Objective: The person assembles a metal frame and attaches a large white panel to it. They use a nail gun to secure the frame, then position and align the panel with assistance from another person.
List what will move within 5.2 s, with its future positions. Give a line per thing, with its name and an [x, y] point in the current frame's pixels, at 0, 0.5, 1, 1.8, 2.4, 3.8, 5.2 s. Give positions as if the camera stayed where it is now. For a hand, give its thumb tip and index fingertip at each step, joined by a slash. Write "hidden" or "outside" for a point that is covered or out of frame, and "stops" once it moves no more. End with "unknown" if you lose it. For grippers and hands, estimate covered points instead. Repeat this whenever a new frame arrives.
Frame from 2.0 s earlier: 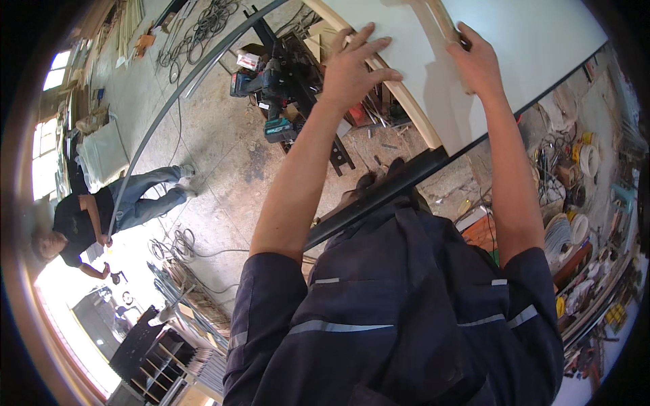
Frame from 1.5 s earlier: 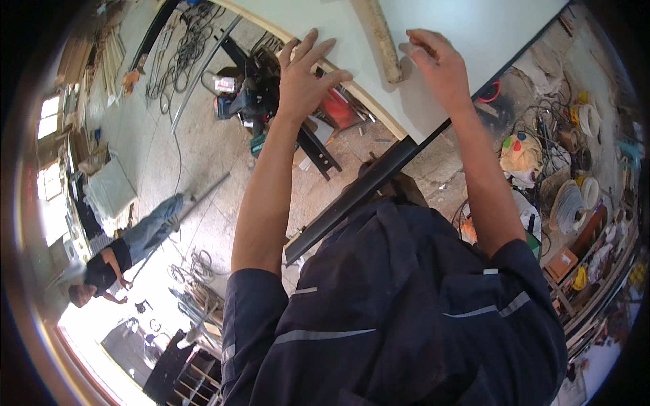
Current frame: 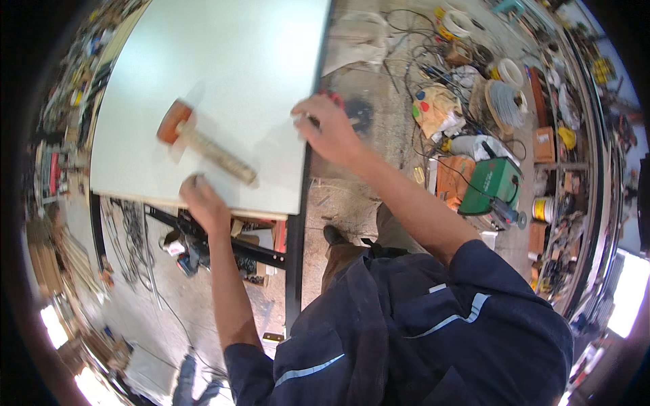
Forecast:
left hand: [202, 181]/[199, 177] [400, 156]/[397, 157] [440, 70]/[433, 74] outside outside outside outside
right hand: [302, 123]/[301, 115] [466, 198]/[465, 201] [474, 137]/[471, 138] [472, 59]/[474, 61] outside outside outside

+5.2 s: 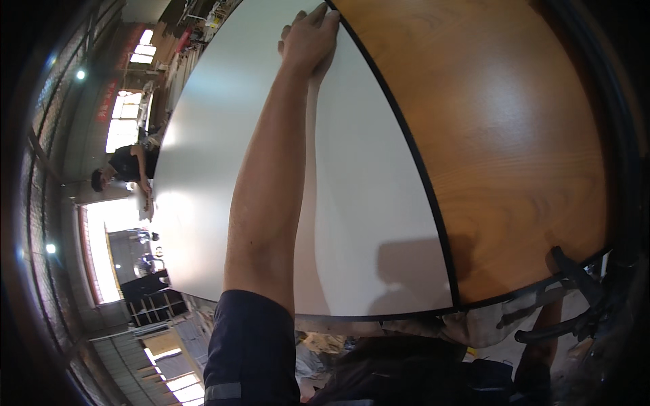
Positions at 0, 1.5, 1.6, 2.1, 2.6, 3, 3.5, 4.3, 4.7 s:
left hand: [325, 23]/[311, 14] [326, 5]/outside unknown
right hand: [557, 269]/[566, 264] [270, 70]/[294, 97] [266, 66]/[287, 92] [304, 61]/[316, 85] [323, 95]/[347, 123] [339, 161]/[366, 200] [367, 265]/[376, 285] [452, 362]/[452, 371] [529, 330]/[519, 342]

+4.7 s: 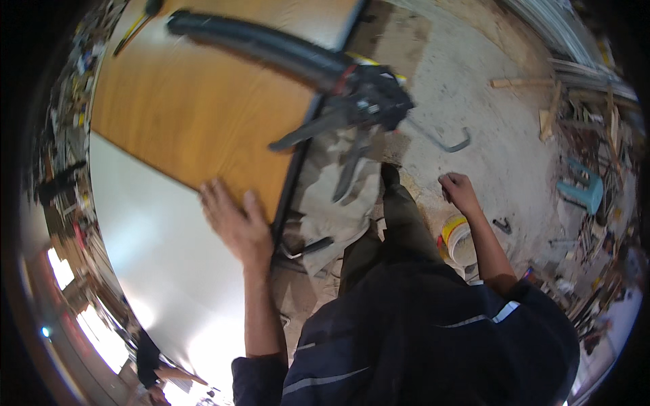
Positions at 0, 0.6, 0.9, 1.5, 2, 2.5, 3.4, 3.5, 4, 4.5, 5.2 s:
long black trim strip: hidden [366, 124] [352, 122] [359, 118] [384, 142] [420, 168] [558, 269] [469, 367] [224, 339] [236, 346] [262, 380]
left hand: [247, 193]/[214, 181] [222, 217]/[197, 196] [226, 242]/[201, 228] [229, 242]/[206, 229] [232, 236]/[211, 220] [216, 208]/[194, 193] [325, 245]/[310, 225] [380, 315]/[353, 292] [303, 365]/[288, 374] [328, 366]/[320, 371] [325, 383]/[323, 383]
right hand: [440, 177]/[444, 191] [388, 130]/[390, 127] [374, 132]/[374, 133] [388, 134]/[390, 135] [445, 184]/[445, 177] [451, 197]/[451, 192] [615, 240]/[603, 222] outside [183, 345]/[181, 340] [219, 341]/[220, 340] [245, 374]/[246, 372]

